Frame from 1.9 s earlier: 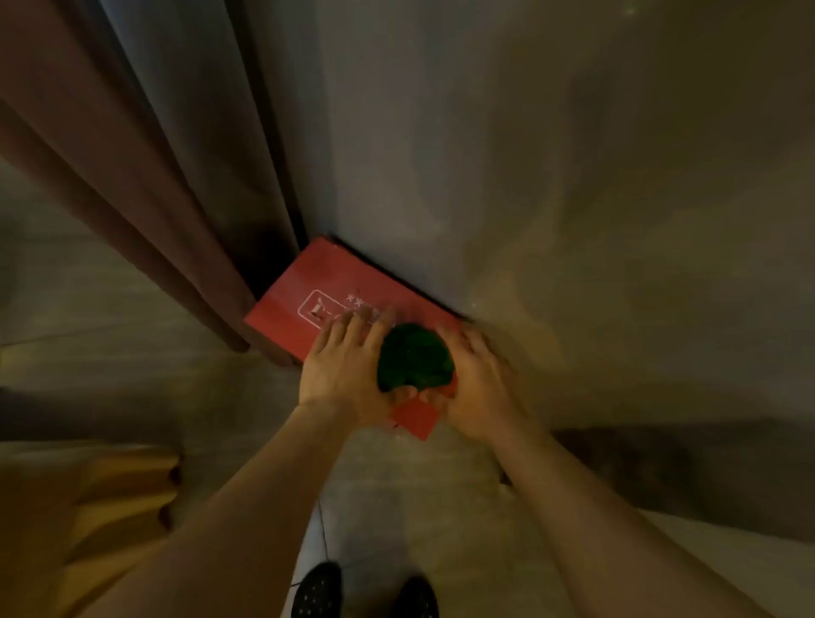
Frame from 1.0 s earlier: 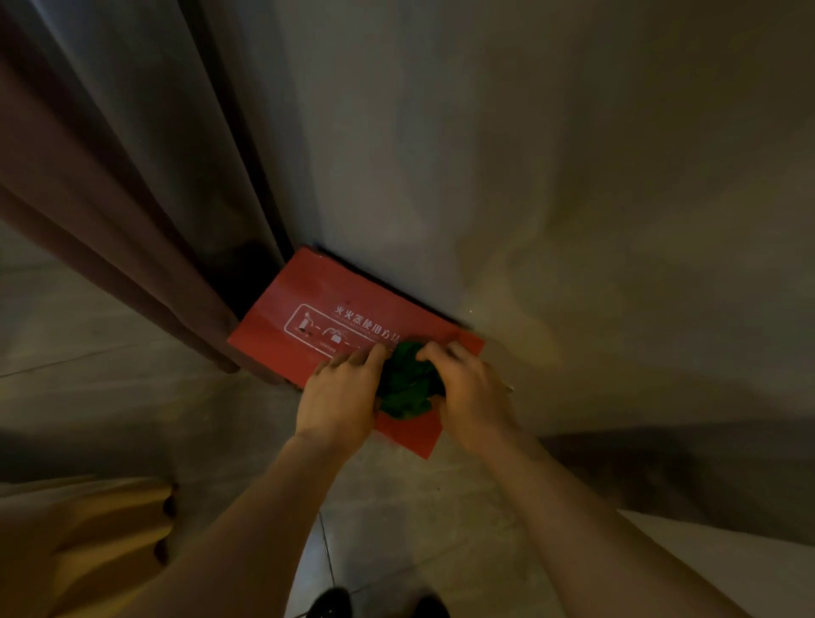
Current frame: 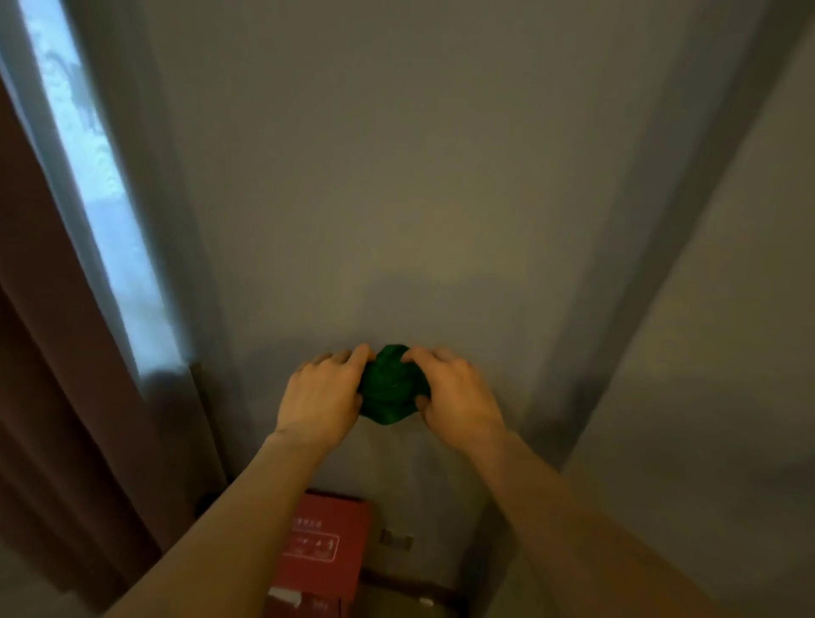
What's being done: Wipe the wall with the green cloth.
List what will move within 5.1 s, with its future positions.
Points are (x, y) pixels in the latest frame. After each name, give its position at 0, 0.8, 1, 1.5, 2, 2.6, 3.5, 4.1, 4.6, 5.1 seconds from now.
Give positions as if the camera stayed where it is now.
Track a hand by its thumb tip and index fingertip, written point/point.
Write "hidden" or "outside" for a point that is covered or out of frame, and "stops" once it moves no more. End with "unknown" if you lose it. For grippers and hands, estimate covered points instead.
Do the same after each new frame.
green cloth: (391, 384) outside outside outside outside (796, 546) outside outside outside outside
left hand: (354, 389)/(365, 362) outside outside outside (803, 466)/outside (742, 532)/(758, 502) outside/(604, 617) outside outside outside
right hand: (423, 393)/(406, 357) outside outside outside outside outside/(813, 515) outside outside outside outside

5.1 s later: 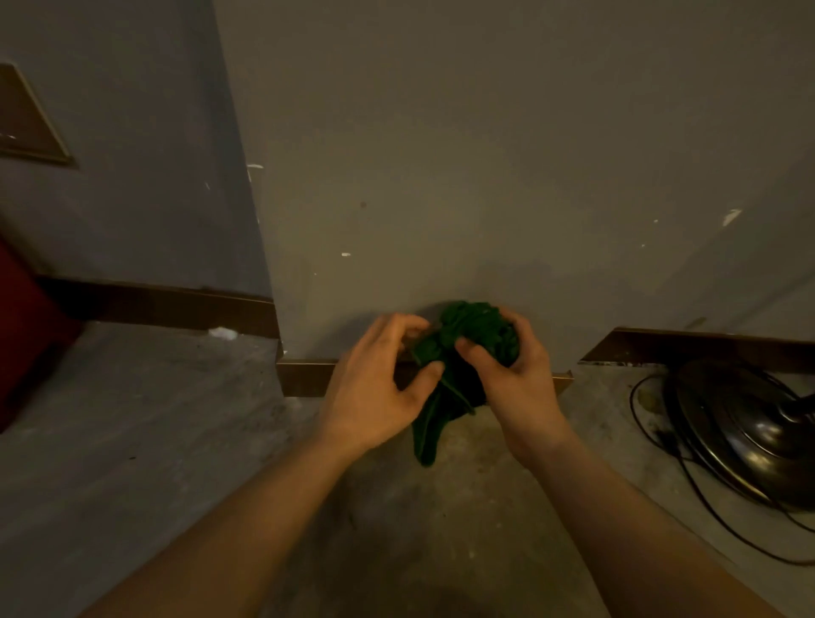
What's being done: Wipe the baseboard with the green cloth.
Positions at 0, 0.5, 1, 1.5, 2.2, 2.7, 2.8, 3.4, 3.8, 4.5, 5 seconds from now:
green cloth: (461, 359) (448, 390) (422, 421) (376, 428) (358, 406) (438, 398) (447, 400) (376, 398) (450, 398) (393, 401) (453, 411)
left hand: (442, 365)/(431, 331) (384, 489)/(345, 412) (384, 462)/(338, 405) (384, 467)/(335, 408) (384, 469)/(335, 410) (384, 467)/(332, 404) stops
right hand: (461, 340)/(478, 313) (439, 420)/(454, 366) (436, 451)/(420, 410) (385, 456)/(360, 429) (381, 423)/(368, 418) (457, 431)/(426, 414) (468, 434)/(443, 414) (392, 425)/(377, 407) (459, 432)/(436, 414) (420, 428)/(400, 410) (470, 448)/(437, 404)

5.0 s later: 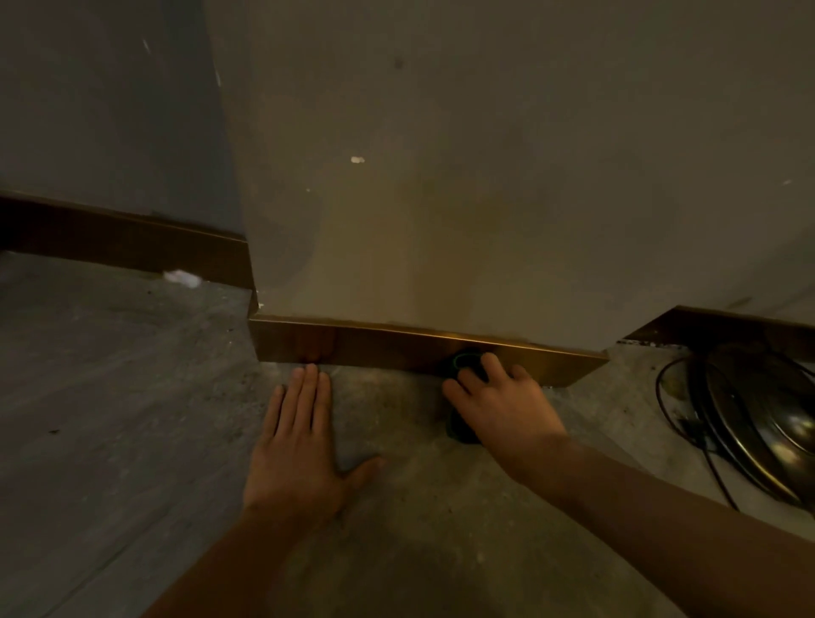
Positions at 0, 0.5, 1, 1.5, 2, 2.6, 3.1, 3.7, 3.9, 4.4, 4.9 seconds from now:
green cloth: (467, 389) (449, 428) (594, 429) outside outside (724, 393) (683, 343) (614, 350) (614, 342) (632, 331) (698, 352)
left hand: (385, 453)/(324, 370) (457, 455)/(453, 380) (534, 405)/(568, 372) (729, 356)/(773, 329) (772, 390)/(811, 356) (689, 378)/(689, 359) (693, 405)/(634, 347) (654, 425)/(590, 378) (648, 426)/(587, 379) (650, 426)/(595, 370) (657, 425)/(602, 366)
right hand: (485, 433)/(448, 379) (460, 445)/(465, 391) (633, 437)/(631, 377) outside outside (753, 372)/(717, 351) (679, 351)/(696, 319) (630, 367)/(610, 340) (627, 349)/(602, 341) (613, 349)/(597, 343) (654, 367)/(637, 351)

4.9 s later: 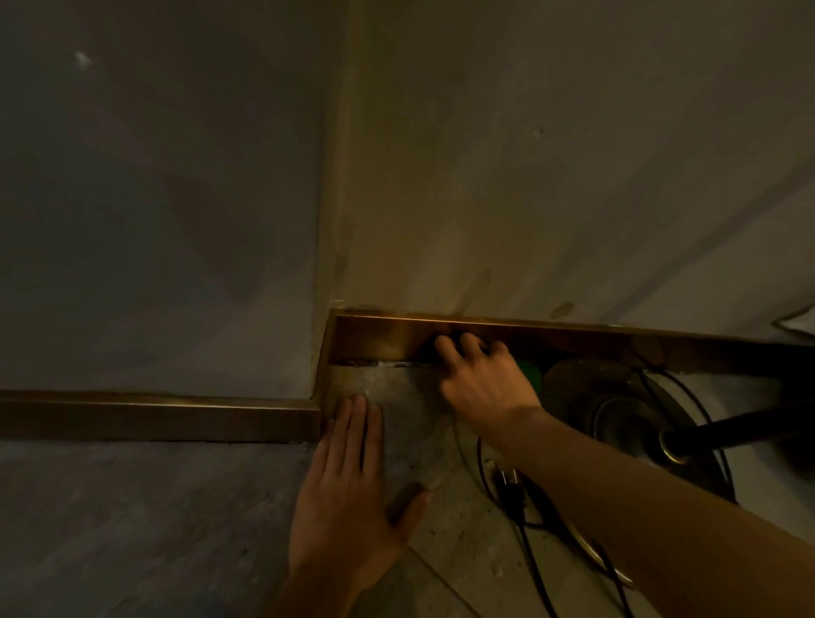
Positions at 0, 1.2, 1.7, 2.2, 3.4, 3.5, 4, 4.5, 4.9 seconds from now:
green cloth: (520, 376) (444, 355) (440, 370) (465, 414) (267, 326) (184, 325) hidden hidden hidden
left hand: (433, 489)/(376, 406) (430, 490)/(375, 410) (437, 492)/(377, 396) (471, 471)/(417, 316) (127, 334)/(179, 81) (54, 333)/(129, 82) unknown
right hand: (466, 399)/(451, 377) (426, 385)/(415, 366) (449, 392)/(455, 337) (450, 403)/(484, 373) (327, 419)/(378, 240) (267, 421)/(285, 238) unknown

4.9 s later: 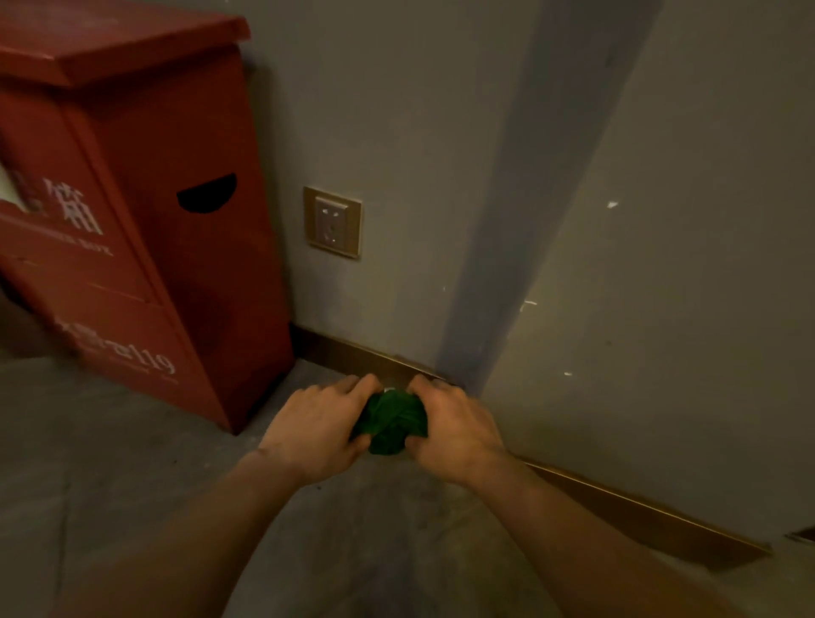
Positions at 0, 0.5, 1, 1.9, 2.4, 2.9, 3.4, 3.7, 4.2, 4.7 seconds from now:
green cloth: (391, 420) (374, 430) (385, 414) (350, 378) (363, 376) (376, 375) (391, 375) (366, 376) hidden hidden
left hand: (375, 435)/(380, 393) (361, 440)/(364, 408) (382, 424)/(373, 389) (419, 461)/(388, 418) (416, 465)/(382, 419) (418, 467)/(385, 423) (417, 468)/(383, 423) (416, 466)/(381, 422) (417, 467)/(383, 425) (418, 468)/(386, 427)
right hand: (402, 437)/(405, 398) (382, 444)/(380, 416) (374, 406)/(381, 387) (363, 401)/(358, 404) (369, 403)/(358, 396) (418, 425)/(409, 416) (391, 408)/(381, 400) (371, 405)/(363, 394) (400, 419)/(399, 409) (413, 411)/(395, 392)

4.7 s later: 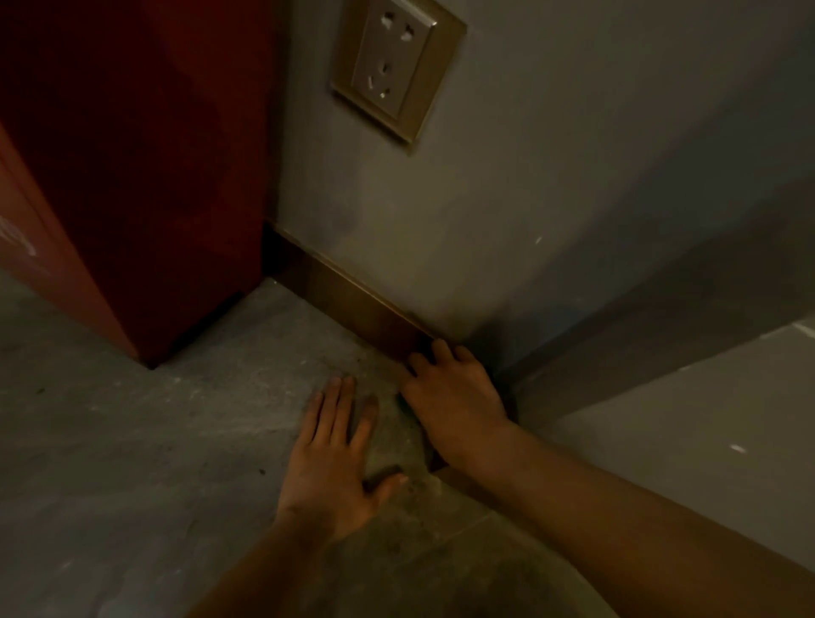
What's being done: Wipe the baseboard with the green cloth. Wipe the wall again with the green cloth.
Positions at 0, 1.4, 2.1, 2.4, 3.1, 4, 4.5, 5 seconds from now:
green cloth: hidden (571, 594) (618, 597) outside hidden hidden hidden hidden
left hand: (407, 471)/(370, 400) (526, 597)/(555, 535) (573, 591)/(603, 555) outside/(681, 558) unknown
right hand: (421, 397)/(400, 363) (612, 615)/(606, 569) outside/(666, 578) outside/(751, 606) unknown

